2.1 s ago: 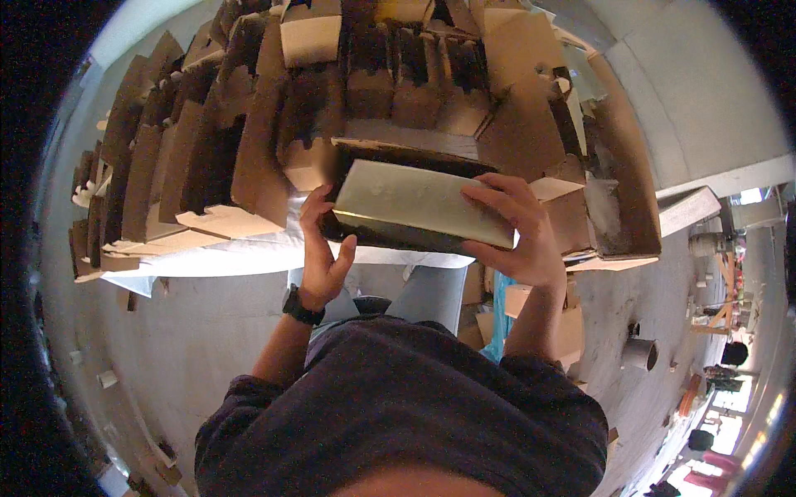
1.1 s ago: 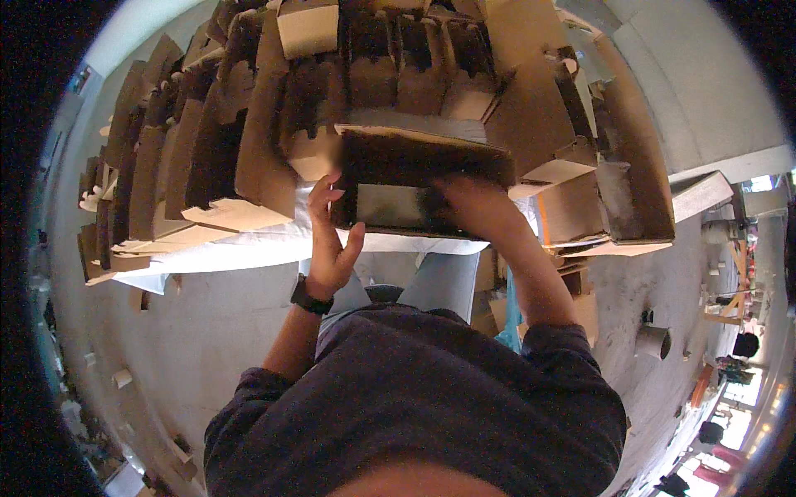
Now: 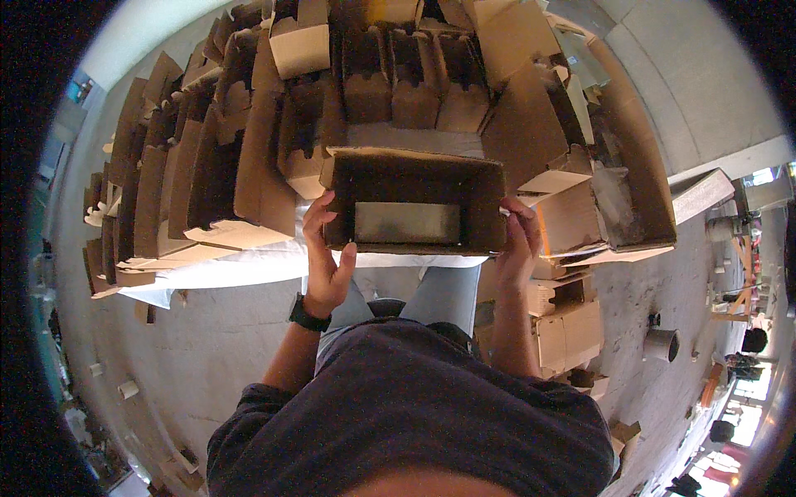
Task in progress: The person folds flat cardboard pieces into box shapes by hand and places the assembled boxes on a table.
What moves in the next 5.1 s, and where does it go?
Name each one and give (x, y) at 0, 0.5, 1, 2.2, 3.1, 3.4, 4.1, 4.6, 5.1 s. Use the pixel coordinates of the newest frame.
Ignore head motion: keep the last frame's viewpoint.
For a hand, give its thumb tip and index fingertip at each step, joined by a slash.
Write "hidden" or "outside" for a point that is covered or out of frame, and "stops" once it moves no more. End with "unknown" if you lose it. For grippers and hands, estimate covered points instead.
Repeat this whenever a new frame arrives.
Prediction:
left hand: (353, 243)/(333, 212) (351, 242)/(334, 211) (353, 240)/(335, 210) (354, 243)/(335, 212) (358, 243)/(338, 210) (358, 243)/(338, 210) (354, 245)/(319, 197) (339, 206)/(340, 185) (346, 209)/(339, 184)
right hand: (513, 214)/(512, 199) (516, 166)/(488, 157) (484, 202)/(486, 164) (457, 234)/(475, 175) (477, 227)/(482, 190) (526, 215)/(529, 197) (509, 227)/(506, 215) stops

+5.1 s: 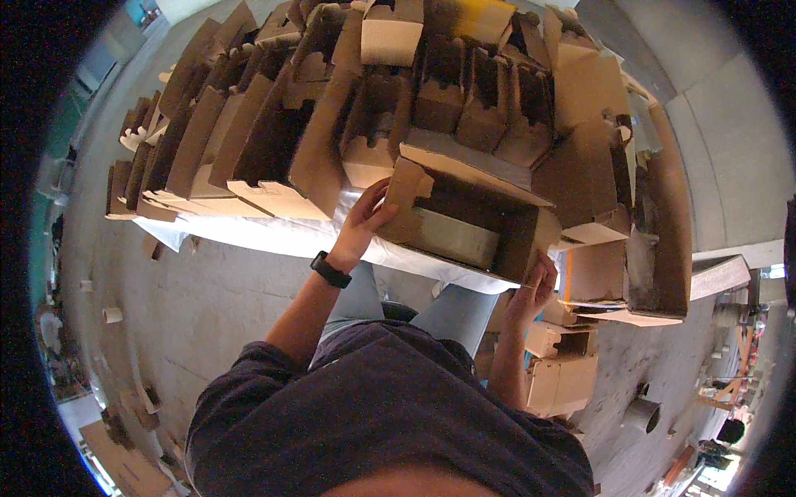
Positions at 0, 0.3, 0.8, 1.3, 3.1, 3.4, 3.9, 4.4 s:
right hand: (541, 266)/(539, 254) (549, 267)/(548, 255) (555, 246)/(560, 225) (540, 236)/(546, 215) (566, 279)/(554, 247) (559, 281)/(544, 246) (521, 296)/(525, 244) (517, 261)/(533, 239)

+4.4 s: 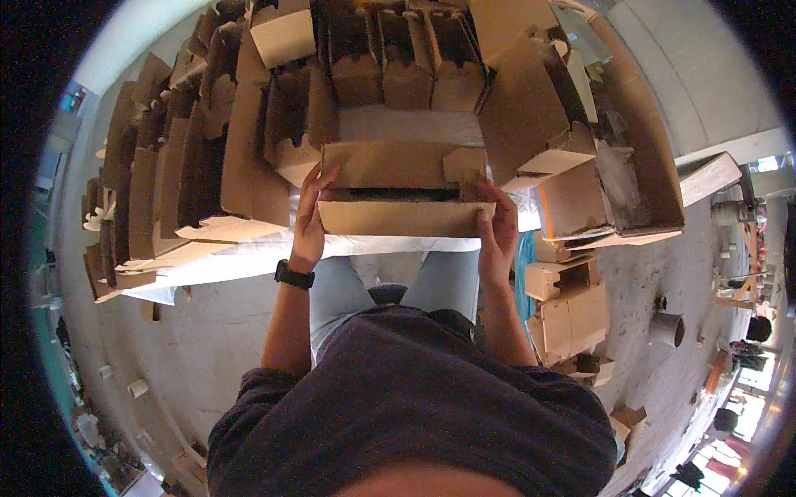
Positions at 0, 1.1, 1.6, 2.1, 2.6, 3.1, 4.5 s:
larger brown cardboard box: (403, 190) (407, 193) (431, 198) (433, 205) (418, 225) (116, 193) (123, 126)
left hand: (319, 195)/(333, 173) (348, 245)/(317, 161) (373, 285)/(391, 195) (384, 278)/(400, 232) (372, 294)/(368, 232) (91, 307)/(99, 269) (117, 144)/(110, 143)
right hand: (480, 213)/(492, 185) (480, 208)/(493, 181) (507, 211)/(508, 202) (513, 212)/(511, 202) (531, 215)/(517, 194) (450, 146)/(444, 137) (468, 180)/(478, 181)

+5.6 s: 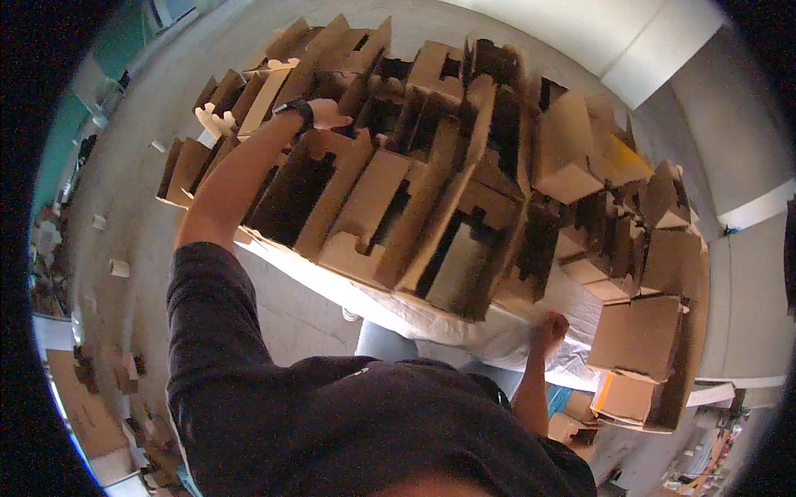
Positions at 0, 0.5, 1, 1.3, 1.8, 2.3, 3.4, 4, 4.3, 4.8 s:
small cardboard box with rounded tabs: (336, 99) (325, 52) (464, 157) (543, 313) (512, 313) (514, 319) (521, 317) (530, 317) (525, 316) (520, 316)
left hand: (350, 124)/(330, 124) (303, 45)/(297, 29) (493, 278)/(540, 241) (532, 378)/(558, 388) (493, 362)/(504, 365) (518, 372)/(530, 357) (500, 368)/(520, 365) (497, 374)/(522, 349) (499, 375)/(504, 334) (511, 367)/(506, 328)
right hand: (549, 315)/(550, 315) (544, 314)/(543, 317) (548, 346)/(543, 341) (567, 378)/(563, 372) (574, 383)/(576, 372) (564, 381)/(569, 368) (552, 381)/(572, 370) stops

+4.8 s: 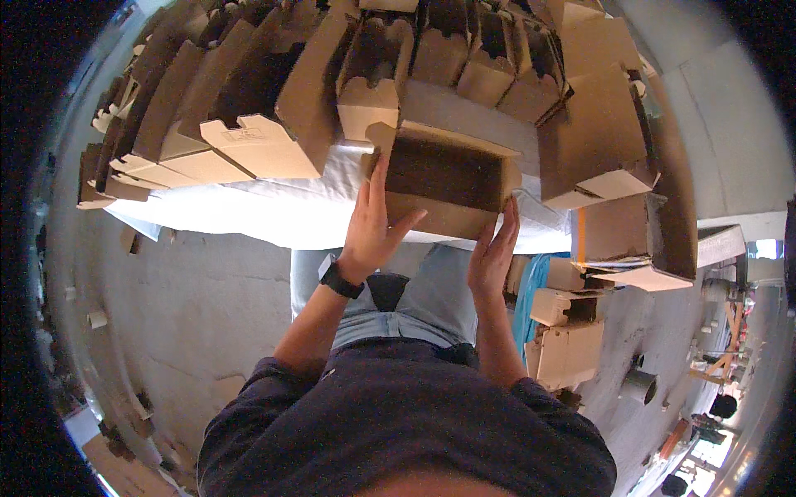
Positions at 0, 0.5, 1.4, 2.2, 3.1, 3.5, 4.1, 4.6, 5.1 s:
item in clear plastic wrap: (655, 220) (655, 220) (655, 220) (656, 216) (671, 216) (673, 216) (600, 240) (449, 172) (450, 183)
right hand: (491, 223)/(510, 201) (484, 225)/(508, 201) (649, 228)/(655, 223) (660, 217)/(668, 215) (666, 206)/(668, 202) (670, 206)/(674, 202) (586, 228)/(615, 225) (439, 190)/(436, 165) (503, 211)/(513, 196)

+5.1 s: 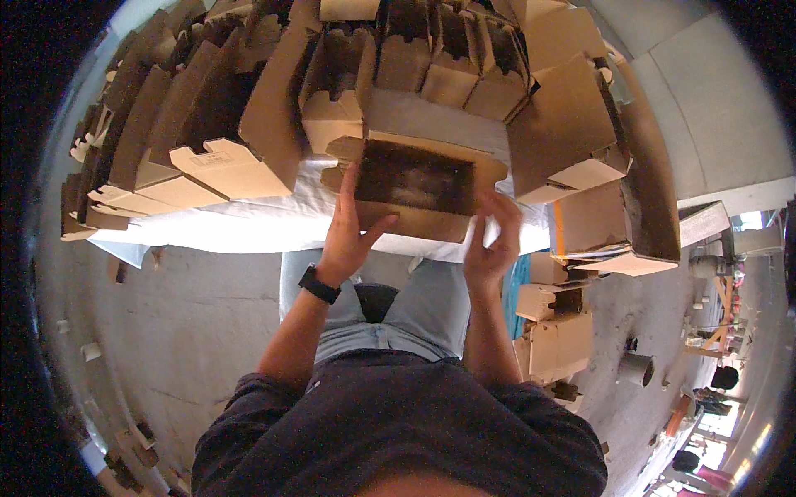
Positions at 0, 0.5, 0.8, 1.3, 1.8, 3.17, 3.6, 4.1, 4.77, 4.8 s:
right hand: (475, 211)/(484, 195) (482, 210)/(488, 186) (476, 207)/(475, 183) (471, 202)/(493, 179) (465, 195)/(484, 171) (463, 186)/(495, 154) (471, 189)/(486, 171) (473, 200)/(475, 182) stops

